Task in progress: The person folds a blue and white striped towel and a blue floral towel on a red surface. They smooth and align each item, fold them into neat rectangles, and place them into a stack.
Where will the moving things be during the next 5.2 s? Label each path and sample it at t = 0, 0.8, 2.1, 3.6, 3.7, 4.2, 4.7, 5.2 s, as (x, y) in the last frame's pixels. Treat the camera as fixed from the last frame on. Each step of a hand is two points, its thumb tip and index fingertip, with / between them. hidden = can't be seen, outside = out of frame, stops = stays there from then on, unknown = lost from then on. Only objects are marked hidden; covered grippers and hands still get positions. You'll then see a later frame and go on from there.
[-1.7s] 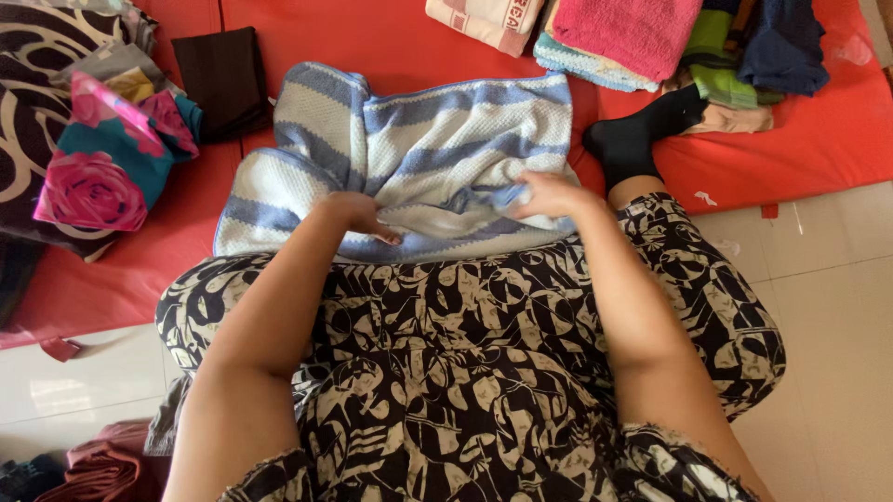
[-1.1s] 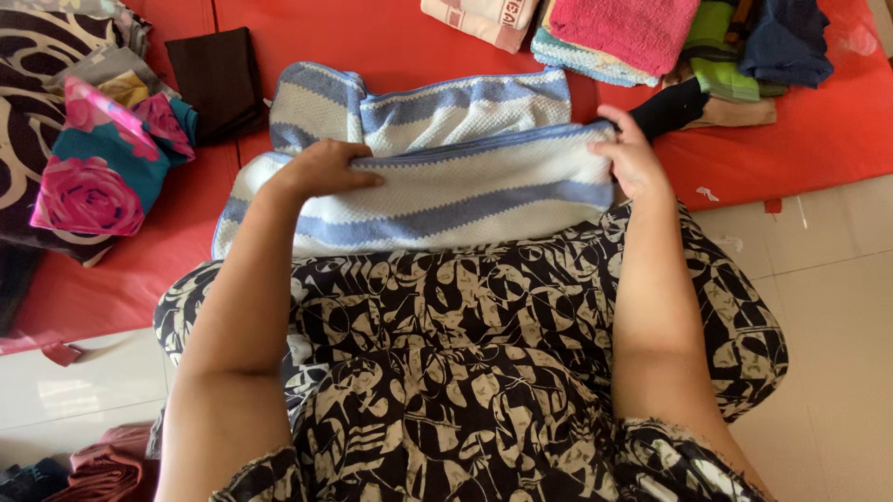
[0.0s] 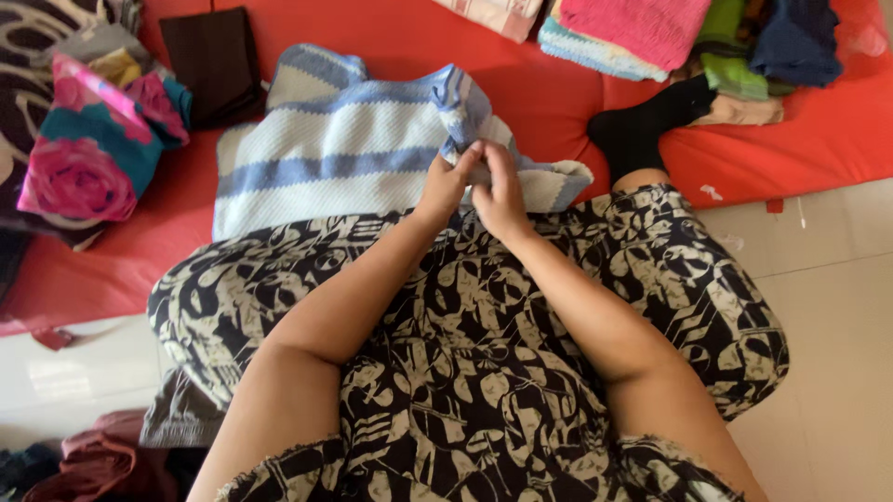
blue and white striped towel: (384, 146) (380, 144) (376, 152) (416, 191) (423, 185) (433, 183) (429, 183) (452, 177)
left hand: (476, 147)/(478, 145) (426, 166)/(446, 168) (485, 173)/(463, 133) (406, 179)/(384, 151) (377, 170)/(362, 144) (323, 174)/(335, 147) (351, 160)/(345, 140) (345, 152)/(356, 147)
right hand: (480, 176)/(477, 144) (472, 165)/(465, 151) (540, 137)/(539, 114) (488, 172)/(493, 154) (506, 165)/(510, 134) (565, 150)/(562, 130) (418, 158)/(414, 122) (384, 201)/(384, 181)

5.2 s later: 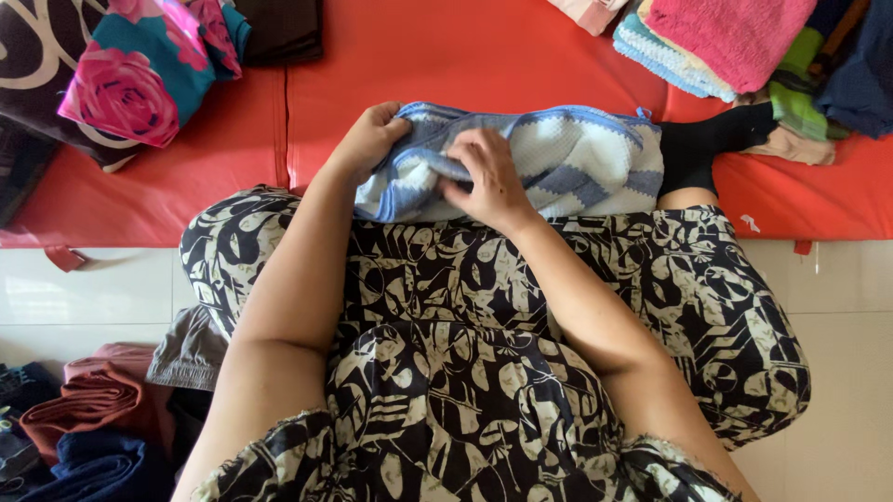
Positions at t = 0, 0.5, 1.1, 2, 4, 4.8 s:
blue and white striped towel: (513, 165) (507, 163) (487, 167) (476, 171) (455, 117) (447, 124)
left hand: (412, 120)/(421, 118) (407, 112)/(413, 106) (386, 74)/(385, 72) (381, 86)/(386, 70) (342, 72)/(323, 67) (310, 113)/(291, 68)
right hand: (443, 176)/(450, 156) (417, 172)/(421, 158) (392, 103)/(392, 88) (399, 114)/(405, 100) outside (635, 160)/(662, 137)

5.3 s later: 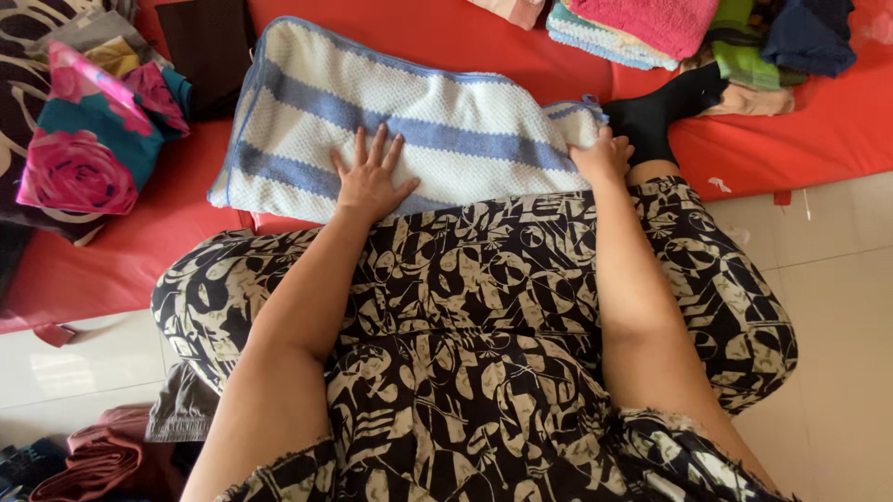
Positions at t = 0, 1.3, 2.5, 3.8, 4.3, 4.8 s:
blue and white striped towel: (405, 128) (367, 151) (405, 133) (421, 131) (400, 98) (400, 106)
left hand: (419, 179)/(400, 134) (415, 170)/(415, 165) (400, 227)/(426, 179) (293, 72)/(295, 48) (429, 189)/(417, 133) (437, 190)/(424, 134)
right hand: (565, 145)/(603, 130) (446, 262)/(438, 228) (497, 192)/(494, 178) (550, 64)/(567, 32) (564, 107)/(597, 84) (536, 116)/(533, 111)

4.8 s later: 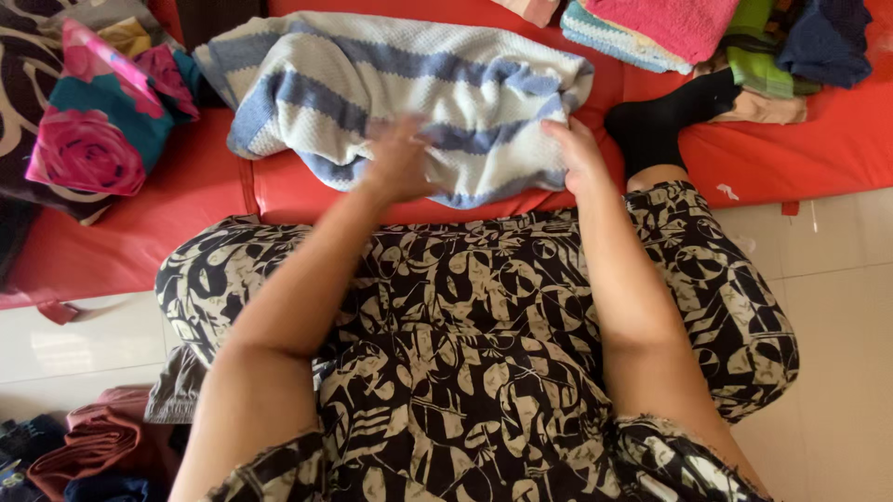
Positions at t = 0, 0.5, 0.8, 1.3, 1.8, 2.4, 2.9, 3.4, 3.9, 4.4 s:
left hand: (445, 191)/(434, 134) (532, 172)/(557, 106) (498, 117)/(488, 86) (532, 96)/(533, 78) (464, 162)/(479, 119) (379, 119)/(381, 98) (397, 178)/(444, 166) (379, 122)/(376, 114) (360, 152)/(380, 136) (418, 192)/(411, 181)
right hand: (547, 122)/(544, 116) (568, 120)/(558, 111) (570, 119)/(569, 114) (553, 106)/(554, 98) (615, 92)/(633, 71) (643, 103)/(650, 91) (651, 99)/(659, 87) (649, 95)/(656, 83) (614, 130)/(605, 121) (591, 110)/(600, 115)

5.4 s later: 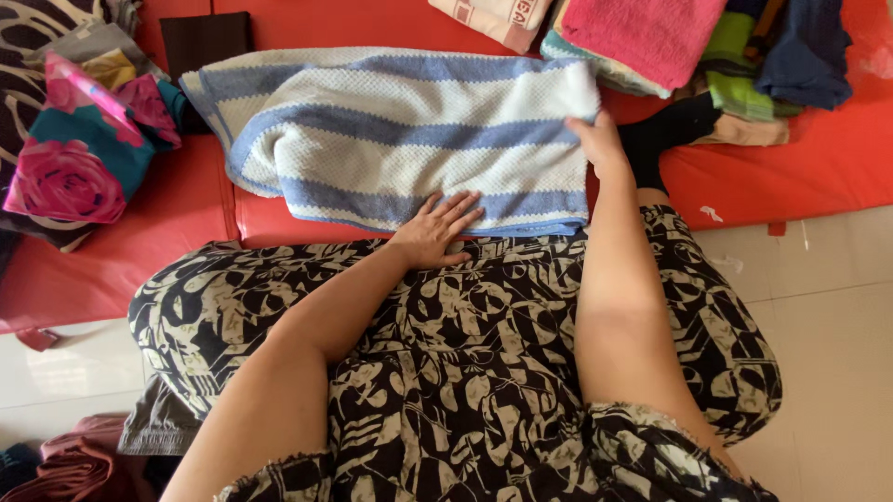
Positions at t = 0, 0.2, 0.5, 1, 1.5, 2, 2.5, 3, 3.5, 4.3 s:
blue and white striped towel: (405, 137) (405, 138) (402, 141) (388, 142) (376, 139) (372, 146) (374, 146) (360, 144) (386, 155) (365, 126)
left hand: (473, 259)/(484, 208) (472, 259)/(483, 209) (471, 256)/(484, 208) (300, 202)/(288, 202) (281, 169)/(332, 152) (206, 164)/(185, 171) (354, 184)/(335, 152) (297, 134)/(283, 121) (218, 105)/(165, 63) (186, 114)/(155, 77)
right hand: (566, 115)/(571, 108) (570, 120)/(576, 115) (581, 131)/(607, 113) (352, 235)/(341, 195) (383, 158)/(366, 144) (364, 245)/(348, 204) (375, 188)/(373, 146) (348, 178)/(346, 137) (239, 99)/(213, 59) (339, 97)/(334, 66)

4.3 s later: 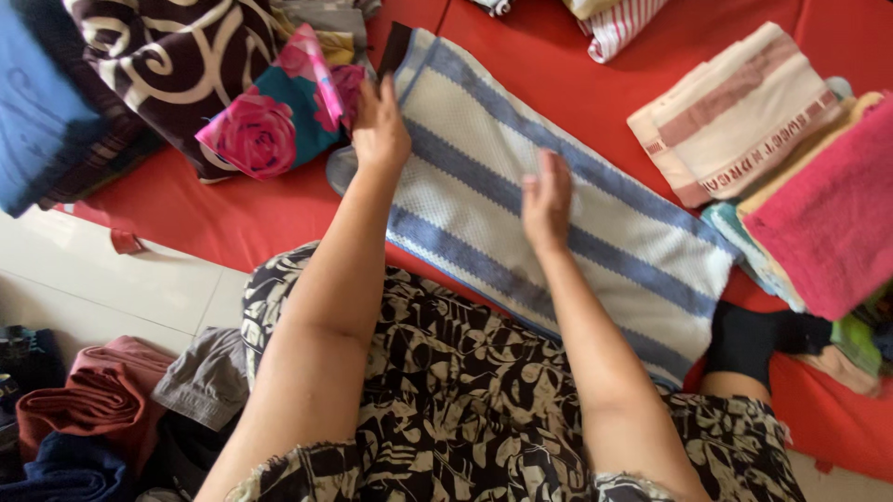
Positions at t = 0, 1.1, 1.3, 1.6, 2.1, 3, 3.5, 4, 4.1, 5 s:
blue and white striped towel: (537, 209) (546, 215) (541, 210) (557, 219) (553, 225) (552, 227) (534, 209) (495, 184) (494, 184) (525, 200)
left hand: (389, 123)/(384, 81) (571, 331)/(591, 279) (564, 338)/(600, 304) (568, 335)/(599, 312) (597, 369)/(623, 348) (611, 342)/(625, 303) (575, 240)/(584, 247) (490, 217)/(478, 186) (488, 215)/(480, 183) (558, 238)/(583, 207)
right hand: (532, 177)/(546, 151) (663, 311)/(701, 293) (683, 315)/(713, 317) (692, 330)/(694, 334) (716, 336)/(730, 343) (677, 344)/(678, 333) (621, 259)/(627, 229) (543, 249)/(567, 234) (572, 266)/(611, 261) (573, 268)/(587, 238)

